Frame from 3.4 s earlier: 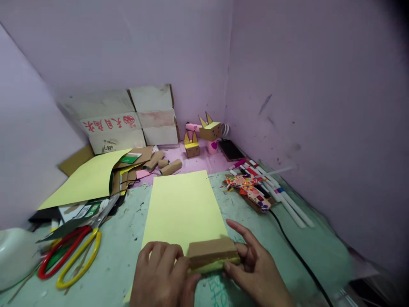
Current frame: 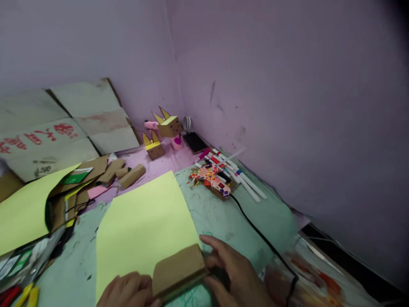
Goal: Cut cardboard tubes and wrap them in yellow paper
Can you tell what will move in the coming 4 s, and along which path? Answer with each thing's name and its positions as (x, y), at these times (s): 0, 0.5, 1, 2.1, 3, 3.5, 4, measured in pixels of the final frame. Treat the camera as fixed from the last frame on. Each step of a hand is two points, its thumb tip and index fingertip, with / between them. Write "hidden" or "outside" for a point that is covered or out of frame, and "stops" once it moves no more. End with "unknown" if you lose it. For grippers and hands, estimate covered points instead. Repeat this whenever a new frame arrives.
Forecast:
flattened brown cardboard tube: (180, 270) (180, 269) (181, 269) (165, 253) (161, 254) (162, 254) (167, 261)
yellow paper sheet: (146, 239) (147, 238) (148, 237) (139, 233) (135, 238) stops
floral hot glue gun: (212, 179) (212, 179) (212, 179) (210, 179) (219, 204) (225, 203) (231, 202)

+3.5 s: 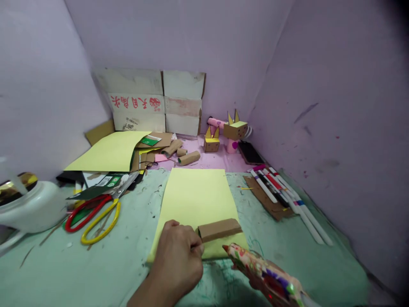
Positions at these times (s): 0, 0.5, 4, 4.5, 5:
flattened brown cardboard tube: (219, 229) (224, 237) (227, 240) stops
floral hot glue gun: (298, 221) (303, 223) hidden hidden (311, 264)
left hand: (196, 246)/(201, 262) (199, 251)/(200, 269) (202, 255)/(202, 273) (202, 252)/(199, 270) (205, 252)/(199, 270)

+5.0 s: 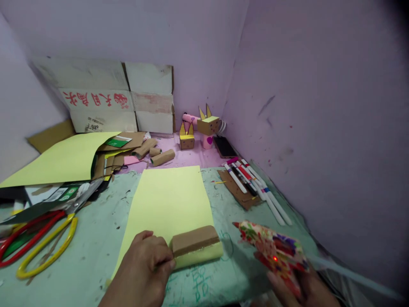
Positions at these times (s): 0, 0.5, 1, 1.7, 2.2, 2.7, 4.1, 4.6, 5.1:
flattened brown cardboard tube: (195, 240) (194, 241) (199, 249) (198, 259) (200, 262) (202, 264) (211, 261) stops
yellow paper sheet: (169, 209) (169, 210) (169, 212) (164, 231) (167, 233) (169, 219) (184, 211) (175, 208) (179, 209)
floral hot glue gun: (273, 248) (233, 176) stops
left hand: (171, 260)/(163, 281) (168, 263)/(164, 281) (170, 268)/(165, 288) (199, 209)/(208, 200) (196, 208)/(200, 200) (168, 297)/(189, 254) unknown
right hand: (268, 264)/(259, 243) (229, 176)/(233, 174) (216, 285)/(213, 217) (209, 255)/(196, 244) (209, 257)/(194, 245) outside/(198, 247) (225, 276)/(215, 232) (216, 222)/(209, 221) (215, 221)/(211, 225)

